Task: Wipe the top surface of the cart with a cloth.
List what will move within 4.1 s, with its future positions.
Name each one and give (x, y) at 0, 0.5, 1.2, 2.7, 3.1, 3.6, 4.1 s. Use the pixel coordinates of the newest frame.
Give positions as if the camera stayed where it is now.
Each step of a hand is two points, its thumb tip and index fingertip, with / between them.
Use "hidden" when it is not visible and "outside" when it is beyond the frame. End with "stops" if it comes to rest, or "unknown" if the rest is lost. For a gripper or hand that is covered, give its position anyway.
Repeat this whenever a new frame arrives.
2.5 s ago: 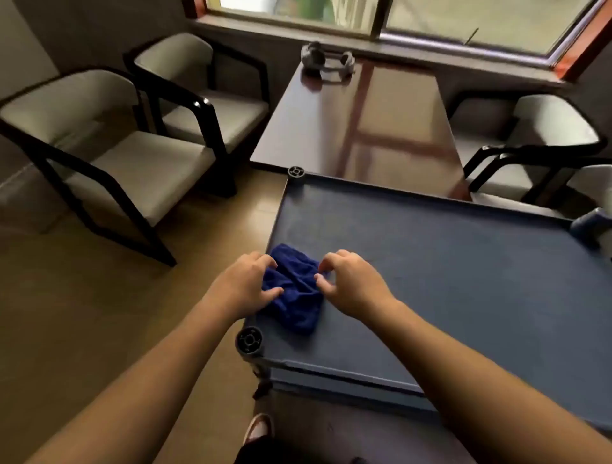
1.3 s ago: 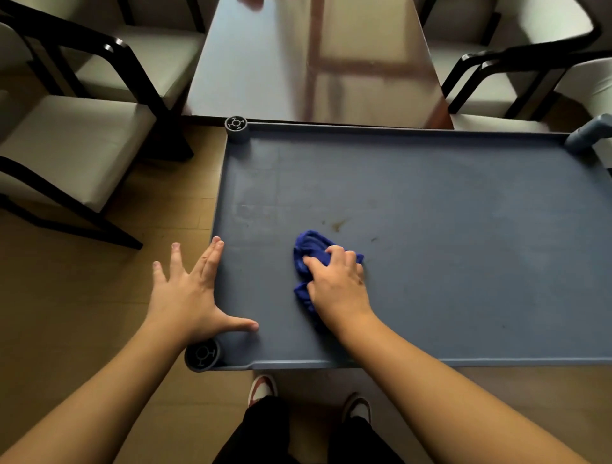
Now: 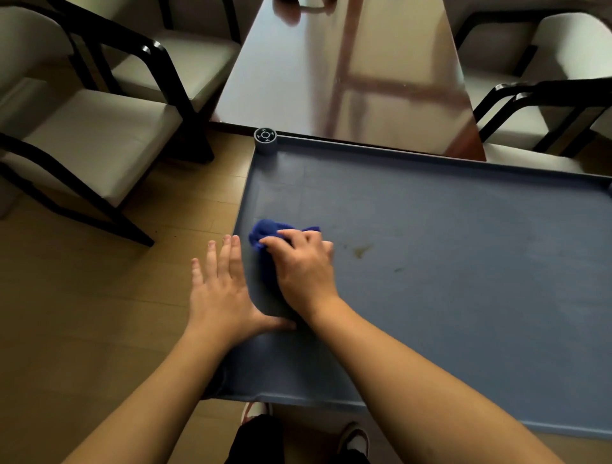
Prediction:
blue cloth: (277, 247) (306, 245) (471, 281) (492, 240) (305, 286) (400, 337) (547, 377)
left hand: (297, 325)/(234, 239) (297, 317)/(232, 244) (326, 327)/(280, 244) (343, 314)/(294, 234) (308, 359)/(285, 250) (310, 371)/(287, 253) (314, 375)/(290, 257)
right hand: (273, 256)/(265, 245) (303, 254)/(299, 239) (476, 247)/(477, 238) (499, 211)/(500, 210) (302, 285)/(307, 276) (404, 345)/(403, 323) (556, 364)/(551, 346)

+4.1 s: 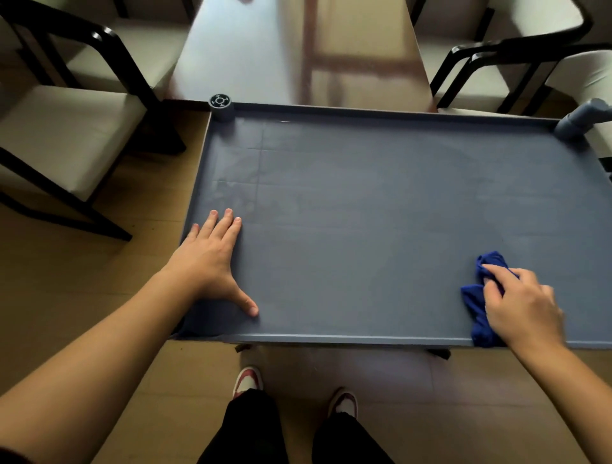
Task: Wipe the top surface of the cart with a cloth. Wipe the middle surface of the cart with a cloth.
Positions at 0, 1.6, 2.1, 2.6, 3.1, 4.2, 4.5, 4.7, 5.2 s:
blue cloth: (487, 298) (352, 385) (309, 316) (247, 292) (282, 295) (374, 302) (273, 288) (274, 281) (389, 278)
left hand: (265, 312)/(240, 213) (285, 387)/(278, 344) (292, 332)/(256, 281) (293, 332)/(244, 298) (293, 334)/(251, 287) (296, 328)/(268, 273) (294, 321)/(257, 273) (292, 321)/(258, 272) (294, 323)/(266, 273)
right hand: (493, 285)/(490, 271) (348, 383)/(352, 362) (296, 299)/(298, 288) (238, 294)/(232, 290) (271, 291)/(268, 283) (373, 295)/(373, 286) (267, 287)/(265, 276) (277, 279)/(277, 269) (390, 269)/(391, 261)

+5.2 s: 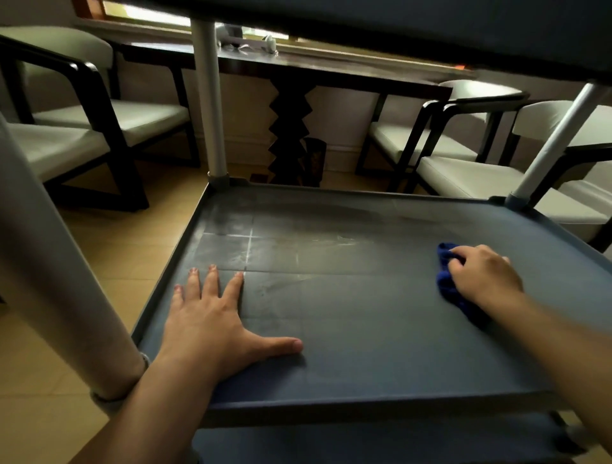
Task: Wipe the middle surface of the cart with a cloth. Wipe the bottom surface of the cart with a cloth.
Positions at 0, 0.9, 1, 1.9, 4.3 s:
blue cloth: (453, 279) (341, 238) (426, 249) (260, 213) outside
left hand: (301, 342)/(240, 261) (306, 337)/(249, 260) (306, 337)/(249, 260) (306, 337)/(248, 259) outside/(271, 460)
right hand: (454, 257)/(448, 252) (358, 232)/(354, 229) (427, 238)/(422, 235) (261, 214)/(258, 208) outside

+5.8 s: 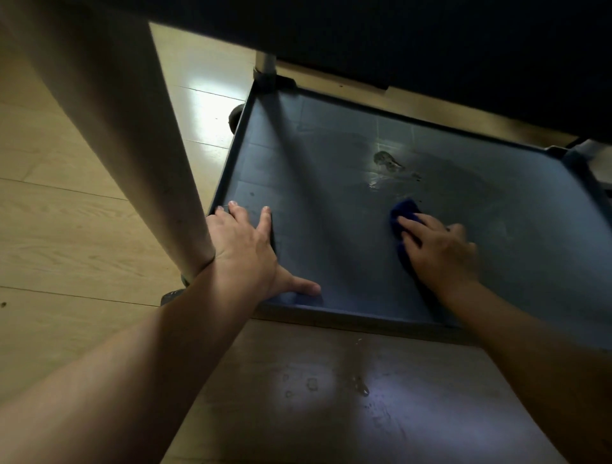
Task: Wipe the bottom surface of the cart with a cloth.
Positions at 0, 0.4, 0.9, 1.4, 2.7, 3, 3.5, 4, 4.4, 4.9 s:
blue cloth: (408, 237) (519, 285) (360, 190) (289, 166) (268, 154) (383, 167) (441, 202) (301, 272) (498, 297) (350, 219)
left hand: (323, 291)/(267, 200) (325, 289)/(268, 199) (340, 267)/(285, 180) (336, 267)/(273, 182) (337, 267)/(292, 187) (337, 267)/(292, 187) (342, 274)/(294, 190) (281, 330)/(285, 214) (285, 332)/(294, 216) (318, 326)/(293, 215)
right hand: (406, 233)/(403, 218) (518, 270)/(520, 261) (345, 166)/(341, 153) (287, 164)/(280, 156) (269, 152)/(264, 144) (373, 150)/(376, 143) (435, 175)/(431, 167) (307, 282)/(291, 275) (506, 310)/(487, 301) (345, 212)/(335, 203)

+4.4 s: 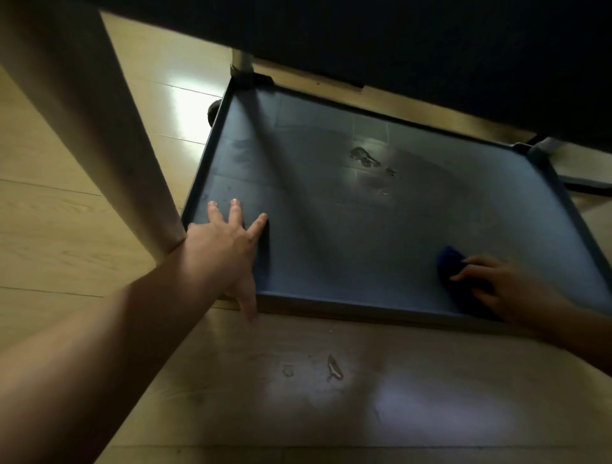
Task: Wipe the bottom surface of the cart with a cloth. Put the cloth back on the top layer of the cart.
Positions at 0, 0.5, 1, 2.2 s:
blue cloth: (461, 279) (321, 208) (378, 241) hidden
left hand: (259, 317)/(267, 207) (289, 310)/(266, 205) (290, 307)/(264, 205) unknown
right hand: (469, 292)/(450, 284) (315, 202)/(306, 194) (372, 235)/(381, 212) unknown

